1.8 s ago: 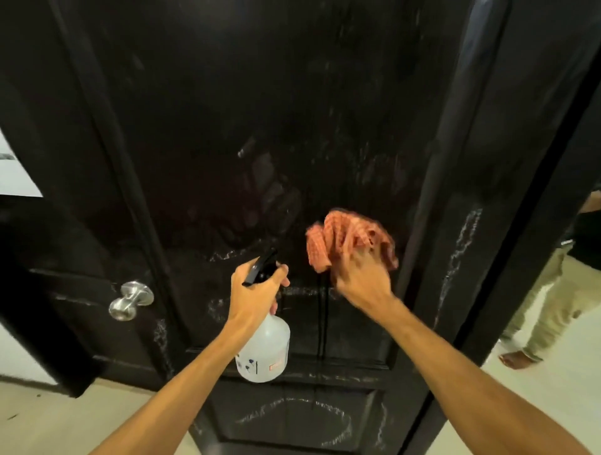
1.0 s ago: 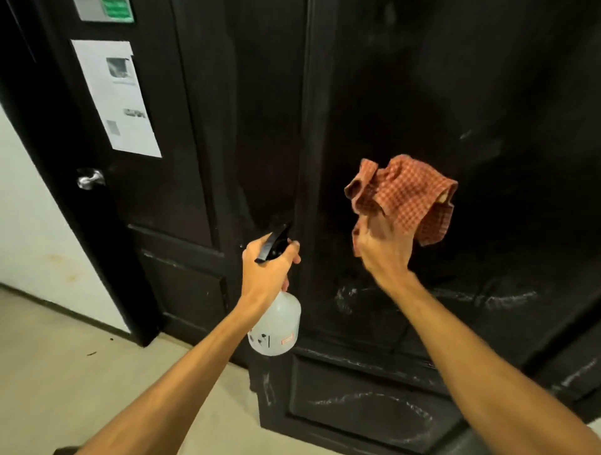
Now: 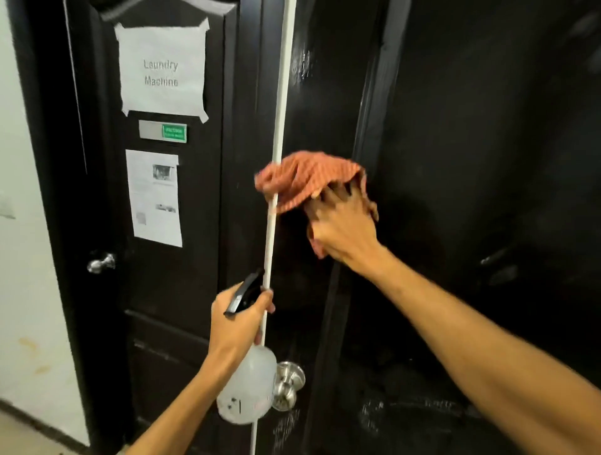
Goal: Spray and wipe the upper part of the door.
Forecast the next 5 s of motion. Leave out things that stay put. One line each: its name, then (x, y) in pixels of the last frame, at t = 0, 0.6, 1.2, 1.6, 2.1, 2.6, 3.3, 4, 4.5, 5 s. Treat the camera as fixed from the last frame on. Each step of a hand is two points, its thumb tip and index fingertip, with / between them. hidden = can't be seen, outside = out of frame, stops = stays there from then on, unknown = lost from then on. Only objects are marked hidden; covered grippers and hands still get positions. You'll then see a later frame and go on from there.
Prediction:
white spray bottle with black trigger: (249, 371) (272, 304) (314, 167) (330, 120) (438, 76) outside outside (434, 126) (464, 147) outside
orange checkered cloth: (317, 184) (356, 214) outside outside outside outside outside outside outside outside
left hand: (267, 291)/(270, 299) (292, 218)/(292, 229) (340, 76)/(338, 92) (364, 21)/(356, 39) outside outside outside (489, 16)/(482, 32) (528, 38)/(514, 55) outside
right hand: (318, 221)/(310, 199) (348, 254)/(341, 216) (384, 33)/outside outside outside outside outside (528, 5)/outside (578, 18)/outside outside

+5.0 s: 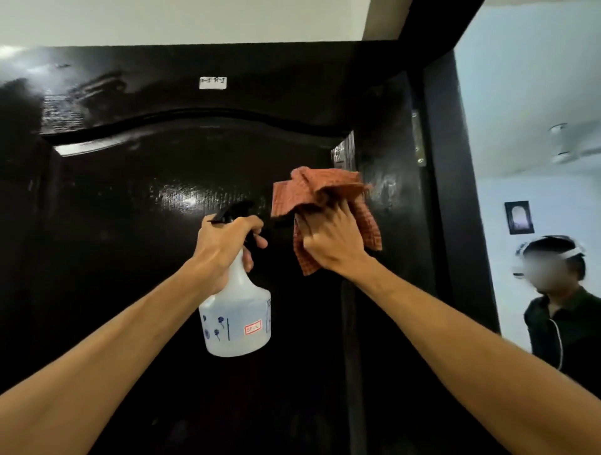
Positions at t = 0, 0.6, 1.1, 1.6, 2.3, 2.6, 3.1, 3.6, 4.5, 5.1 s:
white spray bottle with black trigger: (236, 302) (306, 285) (328, 253) (304, 190) (121, 160) (20, 160) outside outside (13, 237) (167, 228)
orange checkered cloth: (325, 202) (382, 169) (397, 140) (390, 93) (205, 69) (121, 69) (4, 51) outside (165, 137) (270, 144)
left hand: (258, 224)/(259, 234) (324, 213)/(325, 222) (348, 186)/(349, 195) (327, 128)/(327, 136) (133, 103)/(130, 108) (31, 102)/(30, 108) outside outside (50, 165)/(43, 174) (200, 163)/(197, 172)
right hand: (305, 220)/(301, 214) (359, 188)/(354, 176) (371, 157)/(371, 154) (358, 99)/(357, 83) (173, 84)/(185, 85) (89, 81)/(105, 77) outside outside (133, 153)/(142, 135) (250, 155)/(258, 160)

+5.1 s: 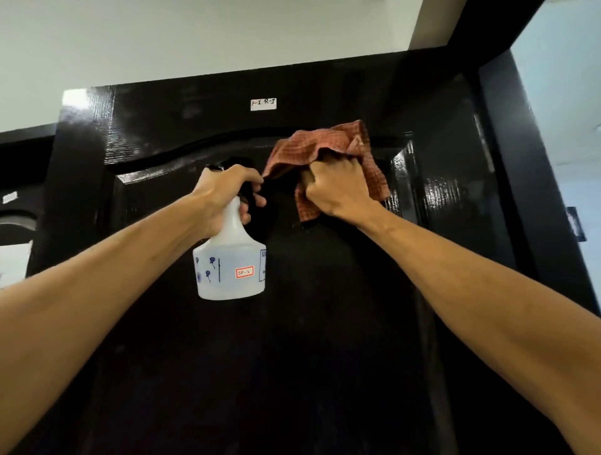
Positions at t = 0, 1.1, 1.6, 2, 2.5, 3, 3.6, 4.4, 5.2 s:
white spray bottle with black trigger: (230, 250) (325, 295) (186, 337) (67, 347) outside outside outside (223, 384) (404, 361)
orange checkered cloth: (327, 158) (424, 217) (293, 220) (195, 228) (112, 228) (59, 235) (140, 269) (367, 244) (476, 231)
left hand: (261, 181)/(260, 190) (349, 227)/(349, 237) (215, 258)/(214, 267) (102, 268)/(104, 278) outside/(2, 285) outside (14, 279)/(17, 288) (262, 287)/(262, 300) (429, 272)/(430, 284)
right hand: (308, 171)/(313, 175) (391, 242)/(396, 252) (268, 244)/(276, 244) (162, 251)/(178, 253) (85, 267)/(89, 251) (28, 262)/(51, 257) (117, 313)/(125, 295) (340, 275)/(336, 250) (457, 259)/(450, 245)

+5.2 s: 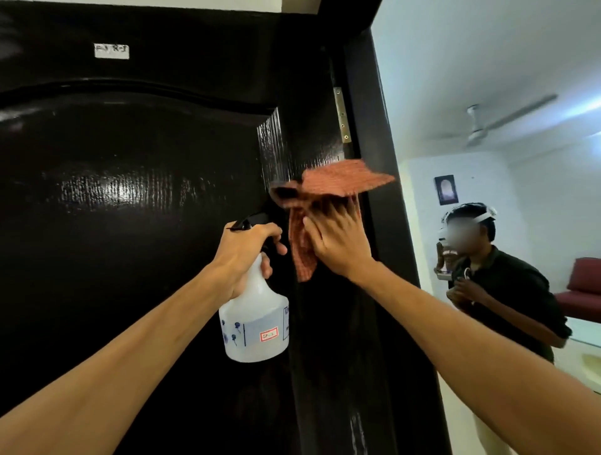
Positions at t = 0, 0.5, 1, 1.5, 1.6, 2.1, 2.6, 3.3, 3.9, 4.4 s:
white spray bottle with black trigger: (254, 309) (206, 434) outside outside outside outside outside outside outside outside
orange checkered cloth: (327, 194) (305, 287) (237, 319) (69, 347) (50, 326) outside (42, 412) (296, 426) outside outside
left hand: (280, 231)/(280, 241) (238, 331)/(239, 346) (152, 368)/(156, 377) outside outside outside outside outside outside outside
right hand: (311, 219)/(309, 207) (298, 312)/(298, 307) (224, 342)/(233, 351) (45, 375)/(57, 360) (21, 358)/(28, 352) outside outside/(3, 422) (260, 427)/(276, 404) outside outside

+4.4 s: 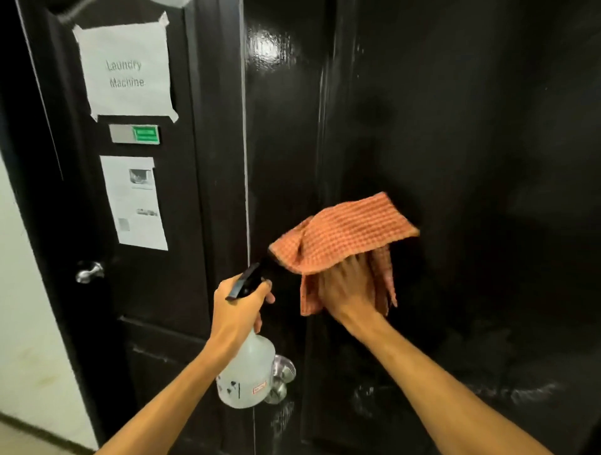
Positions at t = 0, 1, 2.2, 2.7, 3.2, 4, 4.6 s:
white spray bottle with black trigger: (247, 356) (219, 356) (549, 419) outside outside outside outside
orange checkered cloth: (344, 242) (289, 281) outside outside outside outside outside
left hand: (265, 281)/(267, 287) (235, 282)/(236, 288) (565, 339)/(567, 345) outside outside outside outside
right hand: (328, 273)/(325, 280) (312, 288)/(312, 265) outside outside outside outside outside

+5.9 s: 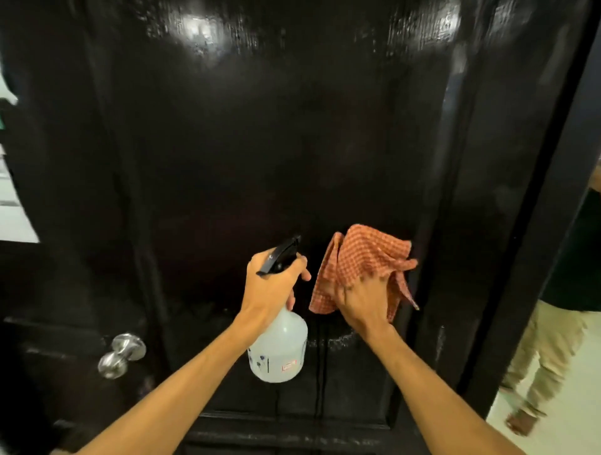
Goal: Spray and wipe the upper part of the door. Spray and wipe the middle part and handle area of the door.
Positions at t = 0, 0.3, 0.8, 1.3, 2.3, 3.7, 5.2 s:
white spray bottle with black trigger: (279, 331) (190, 369) (49, 380) (71, 301) (12, 370) (69, 400) (358, 424)
orange checkered cloth: (364, 263) (304, 276) (168, 225) (176, 301) (118, 258) (189, 307) (437, 365)
left hand: (301, 259)/(302, 265) (213, 292)/(215, 310) (84, 304)/(82, 322) (97, 230)/(99, 241) (44, 300)/(45, 308) (109, 328)/(110, 332) (383, 356)/(384, 371)
right hand: (341, 274)/(343, 265) (277, 284)/(283, 276) (172, 257)/(173, 258) (157, 309)/(172, 289) (122, 282)/(124, 275) (187, 336)/(180, 315) (417, 358)/(406, 371)

